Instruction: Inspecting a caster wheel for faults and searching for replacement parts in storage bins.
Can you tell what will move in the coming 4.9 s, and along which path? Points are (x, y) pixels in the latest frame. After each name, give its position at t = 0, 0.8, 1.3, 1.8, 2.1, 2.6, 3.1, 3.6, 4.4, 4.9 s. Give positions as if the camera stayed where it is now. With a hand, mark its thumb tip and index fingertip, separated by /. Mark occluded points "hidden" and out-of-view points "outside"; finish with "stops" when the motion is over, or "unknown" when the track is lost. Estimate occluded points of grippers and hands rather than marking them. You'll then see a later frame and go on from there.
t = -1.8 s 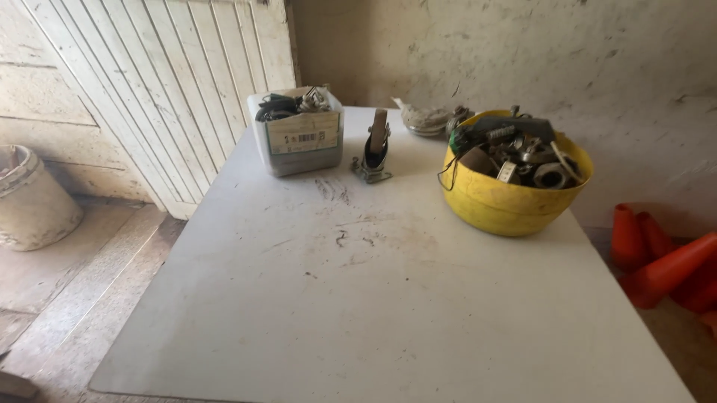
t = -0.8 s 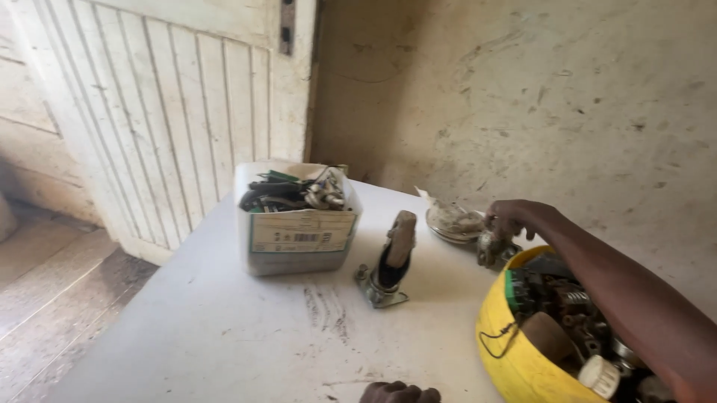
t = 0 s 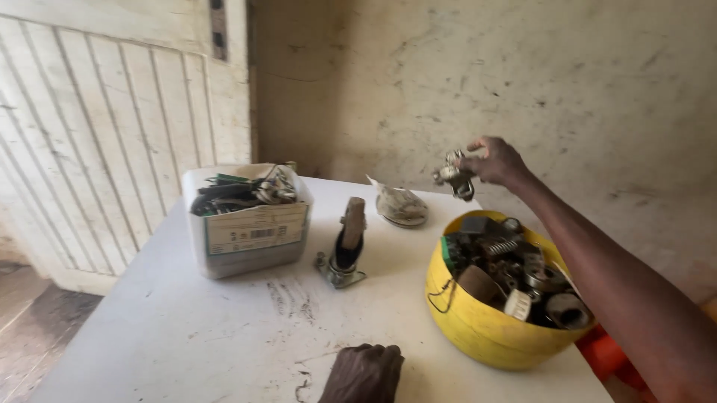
metal scaffold clamp: (455, 176) (550, 245) (544, 245) stops
swivel caster wheel: (347, 245) (347, 245) (347, 245) (347, 245) (350, 247) (354, 273) (357, 276) (322, 306) (300, 308) (285, 296)
left hand: (398, 356)/(388, 369) (403, 359)/(391, 375) (401, 360)/(390, 378) (392, 367)/(390, 374) (390, 351)/(385, 366) (367, 312)/(344, 292) (358, 303)/(354, 283) (326, 336)/(323, 330) (306, 333)/(299, 329) (294, 318)/(286, 315)
right hand: (453, 162)/(472, 149) (551, 238)/(570, 228) (420, 214)/(428, 196) (341, 195)/(362, 179) (345, 224)/(352, 197) (356, 234)/(359, 229) (364, 241)/(366, 257) (306, 269)/(328, 294) (279, 222)/(313, 197) (314, 221)/(332, 198)

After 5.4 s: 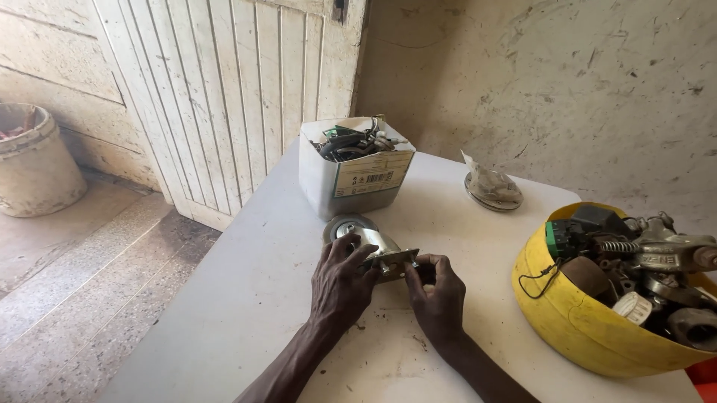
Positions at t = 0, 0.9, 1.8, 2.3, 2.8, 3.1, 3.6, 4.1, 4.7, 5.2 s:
swivel caster wheel: (370, 243) (362, 294) (361, 297) (361, 295) (362, 293) (364, 291) (367, 296) stops
left hand: (381, 266)/(378, 251) (406, 295)/(403, 280) (396, 289)/(395, 285) (401, 287)/(399, 287) (400, 294)/(396, 285) (391, 279)/(394, 268) (398, 253)/(405, 248) stops
right hand: (408, 266)/(420, 259) (436, 275)/(417, 273) (413, 288)/(409, 275) (412, 289)/(406, 282) (421, 280)/(410, 301) (414, 262)/(411, 251) (412, 257)/(407, 251) (418, 252)/(413, 252) (414, 251)/(408, 262) (416, 252)/(412, 271)

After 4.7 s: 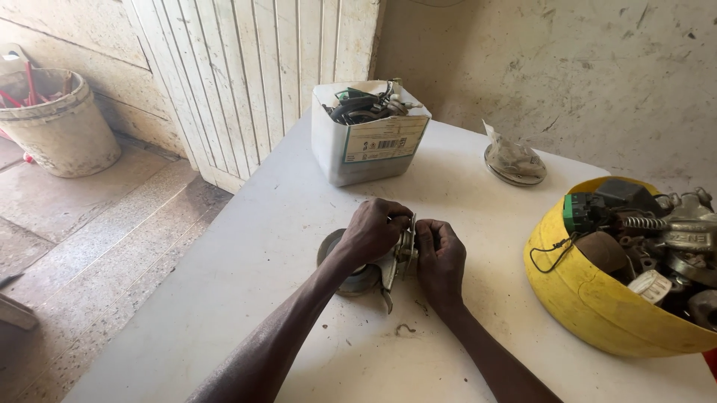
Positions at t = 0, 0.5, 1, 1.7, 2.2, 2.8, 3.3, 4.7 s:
left hand: (409, 220)/(416, 216) (408, 220)/(414, 220) (368, 232)/(368, 233) (373, 231)/(375, 235) (409, 223)/(414, 224) (411, 224)/(413, 230) (414, 215)/(410, 229) (414, 223)/(418, 223)
right hand: (422, 218)/(417, 230) (424, 220)/(420, 240) (430, 219)/(419, 246) (422, 220)/(416, 241) (429, 218)/(418, 238) (431, 217)/(427, 250) (426, 218)/(420, 239) (436, 218)/(419, 249)

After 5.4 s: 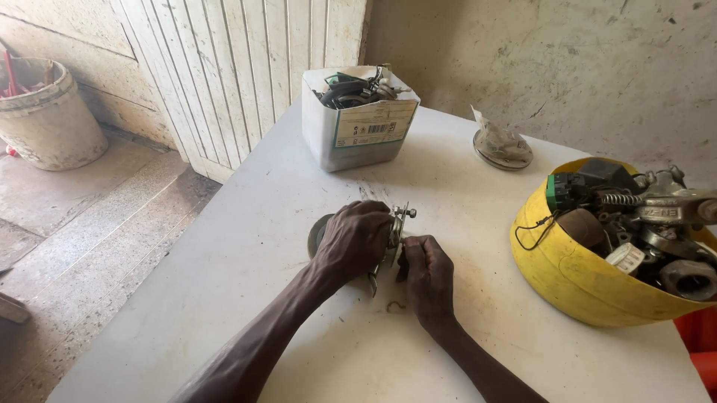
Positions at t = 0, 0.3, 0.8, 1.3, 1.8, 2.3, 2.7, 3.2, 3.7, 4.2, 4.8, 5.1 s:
swivel caster wheel: (364, 243) (364, 242) (362, 243) (362, 243) (363, 244) (368, 243) (371, 244) (371, 244) (371, 245) (395, 228) (409, 227) (412, 231)
left hand: (391, 226)/(396, 223) (391, 245)/(402, 230) (390, 226)/(392, 238) (394, 237)/(401, 228) (397, 241)/(399, 236) (400, 237)/(406, 233) (403, 238)/(408, 234) (401, 241)/(408, 232) (358, 267)/(357, 226) (390, 233)/(390, 201) (400, 247)/(406, 194) (412, 233)/(405, 206)
right hand: (415, 241)/(403, 256) (416, 237)/(409, 257) (408, 239)/(401, 255) (412, 238)/(404, 245) (412, 238)/(405, 256) (417, 238)/(409, 253) (417, 239)/(407, 247) (415, 243)/(415, 235) (422, 221)/(431, 254) (415, 223)/(408, 222) (427, 217)/(419, 230) (432, 221)/(427, 228)

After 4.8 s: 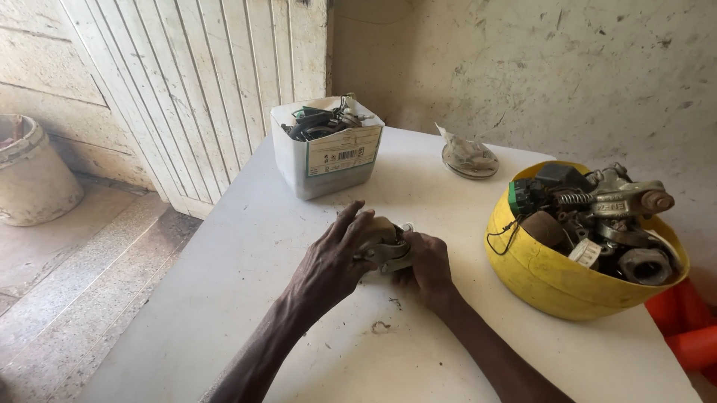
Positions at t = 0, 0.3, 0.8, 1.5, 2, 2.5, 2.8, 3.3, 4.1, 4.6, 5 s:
swivel caster wheel: (384, 246) (388, 249) (384, 247) (385, 249) (388, 248) (374, 245) (367, 258) (370, 260) stops
left hand: (376, 267)/(374, 215) (384, 252)/(374, 227) (375, 239)/(374, 220) (370, 264)/(373, 243) (382, 230)/(376, 197) (386, 256)/(356, 228) (357, 244)/(359, 238) (354, 252)/(361, 250) (363, 251)/(363, 249) (345, 252)/(344, 233) (347, 262)/(353, 227)
right hand: (402, 234)/(396, 247) (408, 237)/(404, 244) (405, 241)/(400, 248) (404, 244)/(409, 252) (404, 244)/(398, 247) (399, 231)/(401, 233) (394, 255)/(397, 248) (390, 260)/(389, 245) (400, 248)/(389, 248) (405, 245)/(391, 259) (402, 244)/(386, 253)

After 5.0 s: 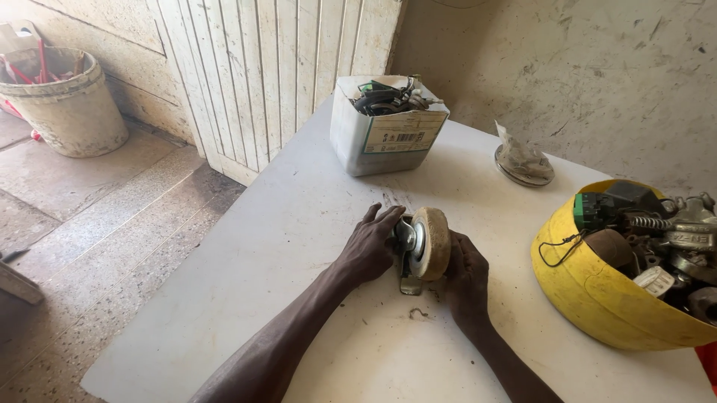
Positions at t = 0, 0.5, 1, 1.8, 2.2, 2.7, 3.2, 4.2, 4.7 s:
swivel caster wheel: (421, 247) (425, 243) (431, 233) (428, 237) (435, 243) (439, 243) stops
left hand: (394, 243)/(404, 209) (400, 245)/(387, 223) (397, 240)/(380, 215) (400, 270)/(405, 263) (400, 267)/(397, 266) (408, 271)/(411, 263) (415, 276)/(418, 269) (413, 281)/(419, 269) (412, 281)/(416, 268)
right hand: (456, 235)/(435, 240) (451, 266)/(447, 262) (447, 245)/(466, 234) (448, 263)/(448, 251) (421, 286)/(431, 290) (430, 278)/(439, 286) (448, 281)/(451, 276) (445, 279)/(450, 281) (441, 280)/(450, 279)

